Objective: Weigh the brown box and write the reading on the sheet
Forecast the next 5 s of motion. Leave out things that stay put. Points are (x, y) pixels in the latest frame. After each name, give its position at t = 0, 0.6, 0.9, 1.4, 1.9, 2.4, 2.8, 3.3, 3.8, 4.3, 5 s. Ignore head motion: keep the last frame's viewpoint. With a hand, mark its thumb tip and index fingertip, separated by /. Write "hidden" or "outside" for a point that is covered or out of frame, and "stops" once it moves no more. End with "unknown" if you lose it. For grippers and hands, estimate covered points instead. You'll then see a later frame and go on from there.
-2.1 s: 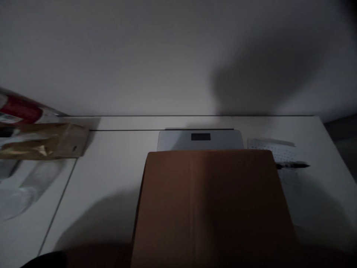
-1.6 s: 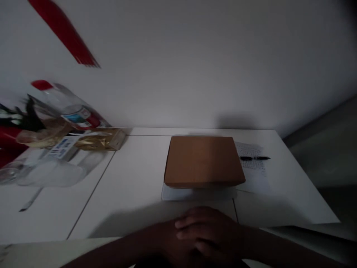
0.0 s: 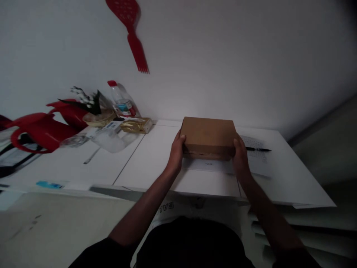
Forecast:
brown cardboard box: (209, 136) (170, 132) (152, 137) (148, 145) (148, 146) (164, 146) stops
black pen: (258, 150) (258, 150) (258, 150) (258, 150) (258, 150) (258, 150) (258, 150) (258, 150) (258, 150) (254, 149) (273, 150)
left hand: (184, 135)/(188, 129) (138, 138)/(142, 132) (117, 146)/(122, 137) (114, 155)/(118, 144) (116, 157)/(120, 147) (115, 150)/(95, 132) (172, 136)/(173, 118) (246, 166)/(258, 163) (263, 179)/(271, 174) (264, 183)/(269, 173) (266, 184)/(269, 173)

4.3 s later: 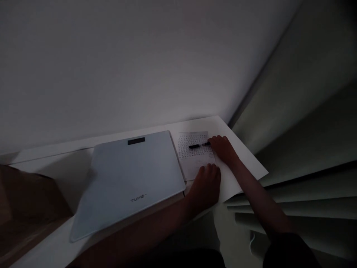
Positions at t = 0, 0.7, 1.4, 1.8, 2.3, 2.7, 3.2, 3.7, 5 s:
black pen: (201, 145) (215, 143) (225, 146) (223, 147) (224, 146) (223, 146) (223, 146) (224, 144) (230, 144)
right hand: (213, 144)/(210, 143) (218, 139)/(218, 137) (207, 148)/(212, 151) (206, 147)/(213, 152) (207, 146)/(213, 151) (207, 147)/(213, 152) (207, 146)/(213, 151) (208, 146)/(213, 151) (213, 140)/(218, 146)

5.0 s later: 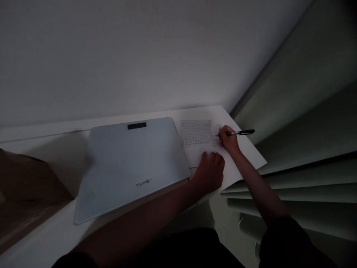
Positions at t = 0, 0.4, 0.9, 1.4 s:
black pen: (237, 133) (215, 131) (205, 131) (207, 132)
left hand: (220, 171)/(221, 158) (221, 171)/(221, 159) (220, 170)/(220, 163) (225, 171)/(225, 166)
right hand: (218, 129)/(222, 136) (219, 130)/(218, 125) (214, 131)/(213, 129) (221, 127)/(216, 132)

